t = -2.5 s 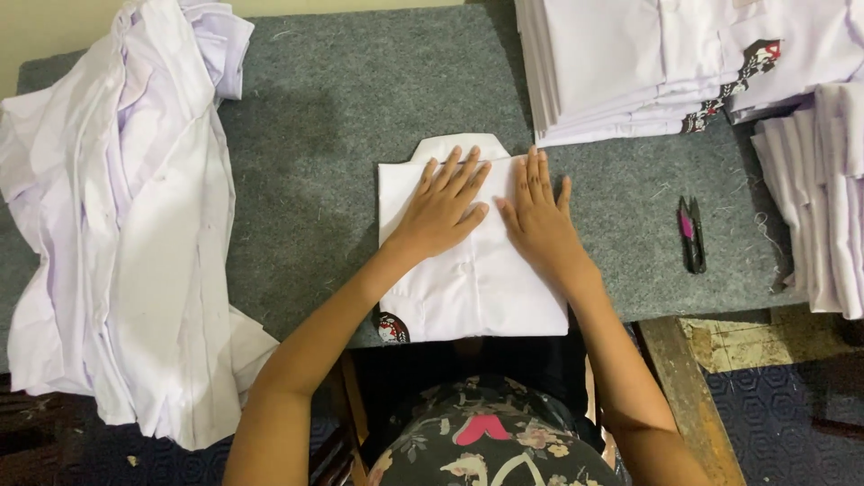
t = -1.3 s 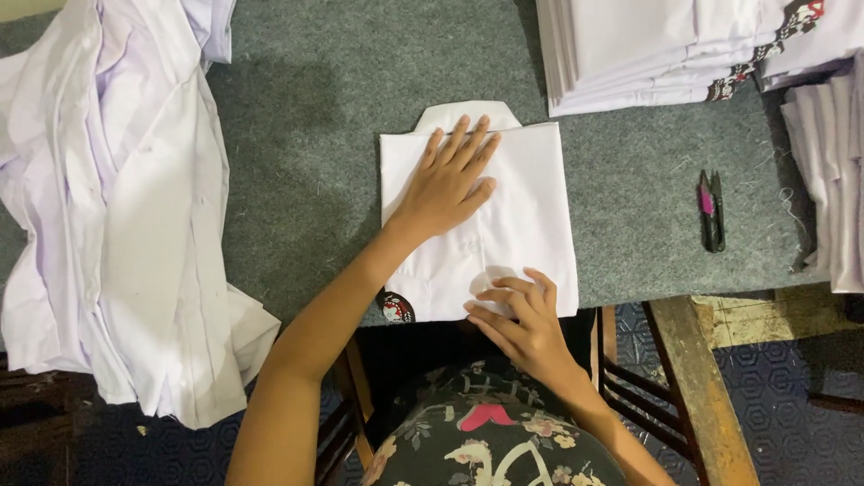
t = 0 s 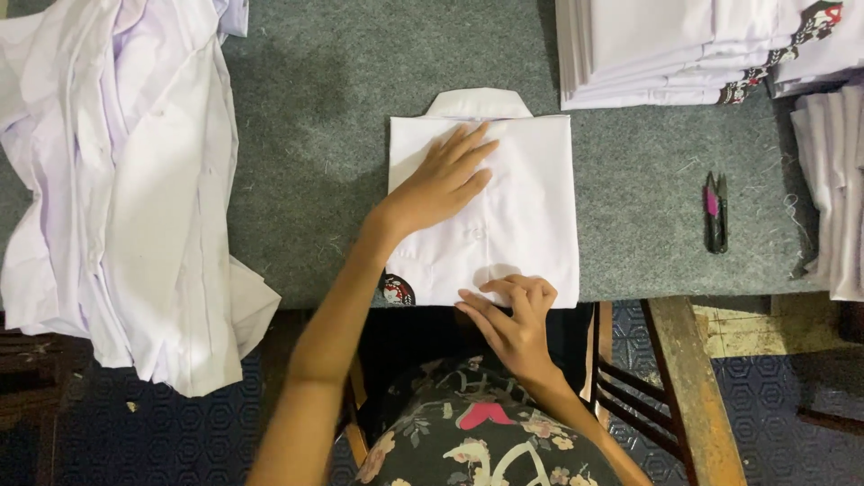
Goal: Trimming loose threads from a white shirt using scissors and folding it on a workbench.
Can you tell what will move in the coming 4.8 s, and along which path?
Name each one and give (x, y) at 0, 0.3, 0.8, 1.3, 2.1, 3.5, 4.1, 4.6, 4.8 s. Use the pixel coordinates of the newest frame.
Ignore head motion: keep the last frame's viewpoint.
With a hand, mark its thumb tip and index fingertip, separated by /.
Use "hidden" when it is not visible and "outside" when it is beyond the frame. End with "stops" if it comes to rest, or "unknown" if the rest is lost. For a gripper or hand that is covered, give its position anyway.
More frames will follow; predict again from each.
left hand: (486, 174)/(499, 147) (399, 234)/(407, 199) (392, 282)/(383, 269) (397, 286)/(386, 266) (391, 295)/(386, 278) stops
right hand: (465, 304)/(461, 291) (465, 319)/(474, 320) (496, 325)/(509, 329) (470, 302)/(467, 296) (488, 252)/(490, 252) (568, 315)/(575, 297) (568, 304)/(569, 298) (570, 308)/(575, 281) (574, 310)/(576, 289)

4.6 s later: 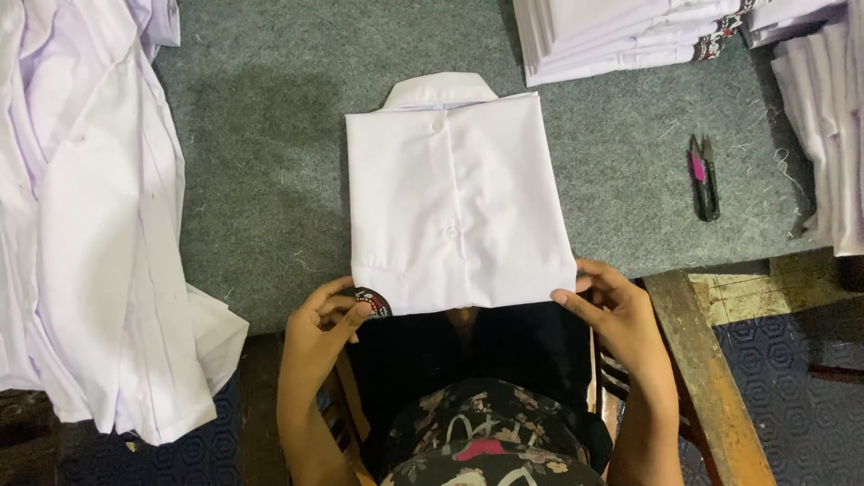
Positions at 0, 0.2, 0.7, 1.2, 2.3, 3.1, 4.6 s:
left hand: (368, 305)/(356, 277) (369, 308)/(358, 284) (363, 298)/(364, 293) (368, 304)/(359, 297) (554, 237)/(572, 211) (555, 232)/(570, 209) (373, 229)/(370, 199)
right hand: (562, 297)/(565, 267) (567, 298)/(567, 275) (581, 283)/(571, 281) (575, 290)/(569, 280) (553, 297)/(559, 281) (561, 296)/(565, 285) (534, 246)/(567, 219)

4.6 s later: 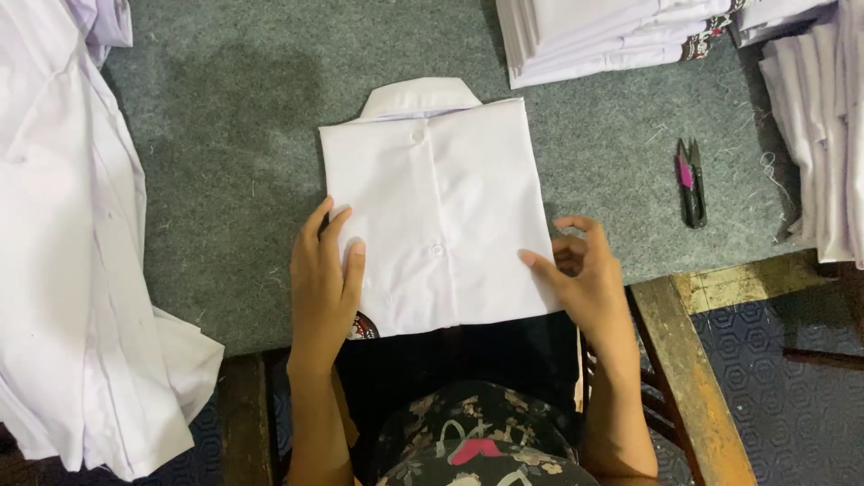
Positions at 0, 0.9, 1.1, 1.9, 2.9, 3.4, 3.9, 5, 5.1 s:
left hand: (356, 245)/(351, 212) (355, 222)/(347, 184) (351, 224)/(348, 190) (327, 156)/(327, 125) (337, 126)/(339, 115) (330, 125)/(339, 114) (310, 129)/(335, 114) (415, 165)/(376, 107) (404, 157)/(362, 101)
right hand: (523, 256)/(557, 227) (474, 199)/(471, 166) (471, 192)/(474, 187) (521, 128)/(516, 100) (508, 116)/(514, 92) (519, 105)/(516, 91) (522, 107)/(509, 89) (462, 149)/(501, 106) (467, 149)/(507, 106)

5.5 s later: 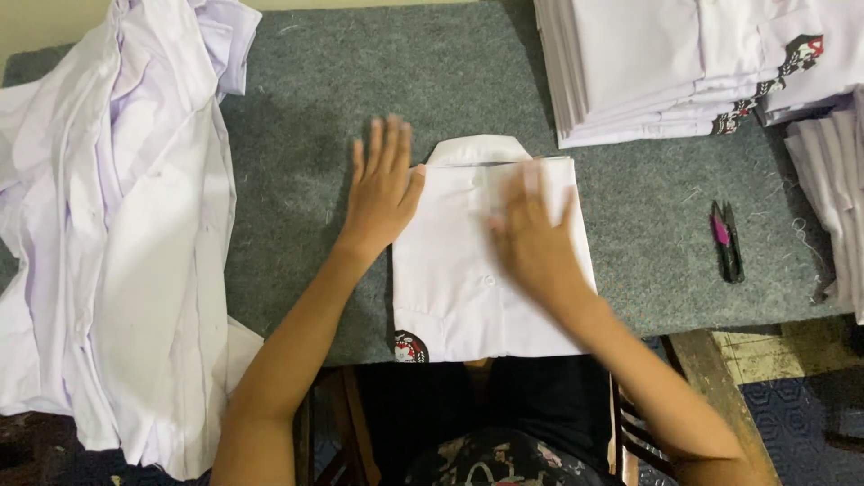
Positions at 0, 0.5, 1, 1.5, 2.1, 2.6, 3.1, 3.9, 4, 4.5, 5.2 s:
left hand: (425, 170)/(407, 129) (442, 188)/(441, 145) (442, 189)/(440, 146) (441, 190)/(440, 148) (441, 190)/(441, 148) (443, 192)/(442, 149) (436, 190)/(440, 152) (395, 164)/(386, 178) (396, 166)/(386, 175) (401, 169)/(363, 206) (425, 233)/(415, 222)
right hand: (489, 226)/(507, 182) (391, 341)/(387, 288) (477, 315)/(467, 272) (517, 319)/(523, 274) (511, 204)/(527, 166) (524, 215)/(568, 181) (530, 281)/(544, 244) (482, 360)/(480, 342) (484, 359)/(478, 350) (481, 374)/(489, 364) (491, 307)/(485, 295)

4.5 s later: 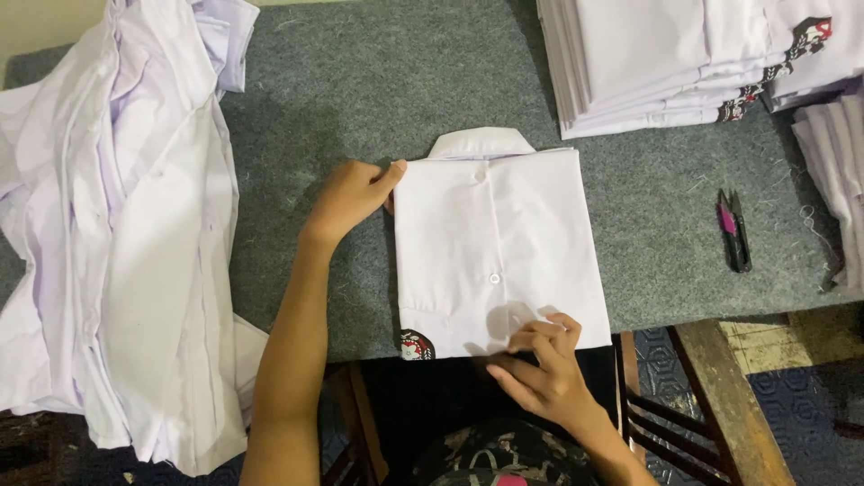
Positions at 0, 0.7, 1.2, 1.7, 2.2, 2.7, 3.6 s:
folded white shirt: (497, 248) (499, 251) (481, 262) (407, 254) (501, 279) (509, 275) (504, 269)
left hand: (405, 164)/(367, 202) (430, 228)/(420, 218) (415, 234)/(406, 206) (463, 215)/(500, 139) (619, 300)/(641, 254) (412, 210)/(396, 208) (406, 202)/(393, 186)
right hand: (488, 368)/(496, 358) (498, 301)/(491, 290) (495, 290)/(487, 248) (452, 260)/(417, 255) (643, 221)/(599, 220) (580, 213)/(587, 191) (574, 197)/(584, 185)

